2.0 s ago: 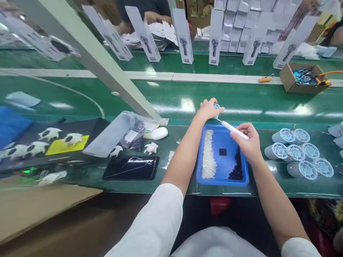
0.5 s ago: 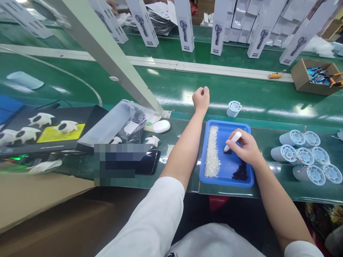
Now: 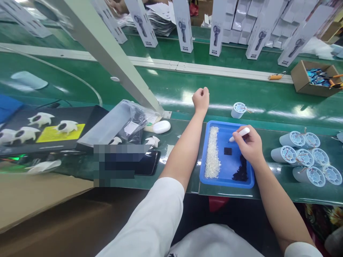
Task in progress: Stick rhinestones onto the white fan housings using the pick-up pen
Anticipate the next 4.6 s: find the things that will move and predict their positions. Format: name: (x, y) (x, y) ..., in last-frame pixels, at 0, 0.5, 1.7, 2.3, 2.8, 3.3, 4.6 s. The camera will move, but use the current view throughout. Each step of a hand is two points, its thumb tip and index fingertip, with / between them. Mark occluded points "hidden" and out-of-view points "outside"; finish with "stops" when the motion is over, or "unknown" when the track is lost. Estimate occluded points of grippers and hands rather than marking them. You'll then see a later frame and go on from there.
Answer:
white pick-up pen: (240, 134) (241, 134) (244, 133) (249, 131) (246, 136) (246, 131) (253, 130)
right hand: (234, 132)/(237, 136) (235, 131)/(238, 134) (239, 129)/(241, 133) (245, 125)/(249, 134) (238, 134)/(240, 139) (240, 127)/(243, 134) (254, 123)/(253, 127)

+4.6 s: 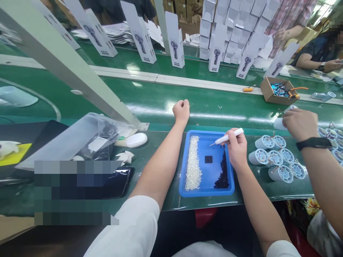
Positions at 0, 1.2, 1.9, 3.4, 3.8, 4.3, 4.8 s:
white pick-up pen: (228, 137) (221, 142) (217, 140) (240, 125) (239, 127) (237, 125) (232, 128)
right hand: (228, 130)/(228, 133) (217, 136)/(217, 142) (210, 140)/(215, 145) (239, 126)/(240, 126) (233, 128)/(235, 126) (231, 129)/(231, 127) (229, 130)/(230, 131)

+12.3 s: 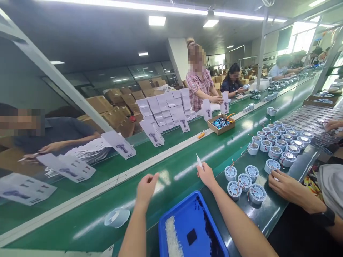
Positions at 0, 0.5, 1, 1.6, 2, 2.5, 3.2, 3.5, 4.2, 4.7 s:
white pick-up pen: (199, 162) (198, 164) (198, 163) (190, 178) (189, 180) (189, 180) (184, 182) (177, 188) (176, 187) (183, 177)
white round fan housing: (117, 218) (133, 198) (146, 183) (155, 182) (155, 182) (154, 182) (155, 182) (150, 186) (148, 187) (146, 181)
right hand: (198, 168)/(198, 171) (196, 168)/(197, 171) (196, 166)/(196, 169) (189, 181)/(189, 177) (189, 181)/(189, 179) (188, 182)/(189, 180) (181, 187)/(181, 183) (176, 192)/(174, 195) (174, 189)/(173, 194) (183, 180)/(184, 182)

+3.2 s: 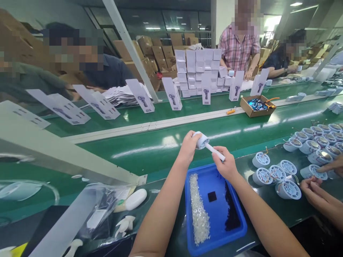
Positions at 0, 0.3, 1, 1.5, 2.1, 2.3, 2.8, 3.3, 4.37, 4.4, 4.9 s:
white pick-up pen: (215, 151) (208, 154) (208, 153) (214, 147) (219, 146) (217, 145) (216, 147) (217, 147) (222, 142) stops
white round fan housing: (200, 141) (200, 142) (199, 143) (193, 136) (201, 148) (205, 147) (205, 144) (197, 142) stops
white round fan housing: (68, 179) (68, 179) (68, 179) (68, 179) (68, 179) (68, 179) (68, 179) (68, 179) hidden hidden (124, 182)
left hand: (202, 134)/(197, 138) (195, 131)/(190, 142) (195, 130)/(191, 144) (195, 127)/(187, 131) (200, 147)/(197, 144) (200, 146)/(198, 143) (198, 147)/(193, 144) (190, 151)/(186, 148) (162, 148)/(160, 153) (161, 147)/(160, 153) (181, 145)/(181, 147)
right hand: (212, 154)/(211, 151) (207, 157)/(203, 159) (209, 154)/(202, 158) (215, 149)/(212, 151) (218, 147)/(215, 150) (216, 148)/(214, 151) (215, 150)/(212, 152) (217, 148)/(214, 151) (220, 143)/(223, 142) stops

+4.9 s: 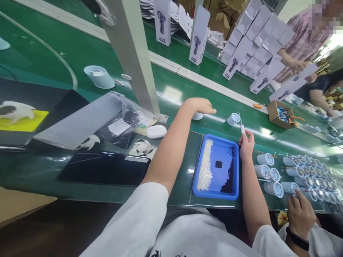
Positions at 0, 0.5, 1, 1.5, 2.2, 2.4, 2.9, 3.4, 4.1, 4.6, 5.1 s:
white pick-up pen: (243, 130) (244, 132) (240, 139) (227, 141) (241, 144) (240, 144) (242, 148) (259, 144) (251, 142) (237, 144) (243, 143)
white round fan housing: (197, 115) (207, 111) (210, 117) (215, 117) (233, 99) (230, 97) (232, 98) (244, 114) (252, 121) hidden hidden
left hand: (215, 112)/(209, 114) (221, 122)/(219, 122) (212, 122)/(212, 115) (213, 125)/(217, 116) (234, 96)/(230, 93) (231, 90)/(226, 91) (232, 90)/(232, 94) (242, 108)/(238, 112) (249, 119)/(244, 120) unknown
right hand: (243, 131)/(243, 131) (244, 134)/(246, 137) (239, 137)/(238, 137) (225, 139)/(224, 140) (239, 139)/(241, 147) (238, 139)/(240, 147) (236, 141)/(238, 151) (259, 144)/(261, 143) (249, 141)/(249, 141) (235, 147)/(230, 140) (243, 144)/(234, 150)

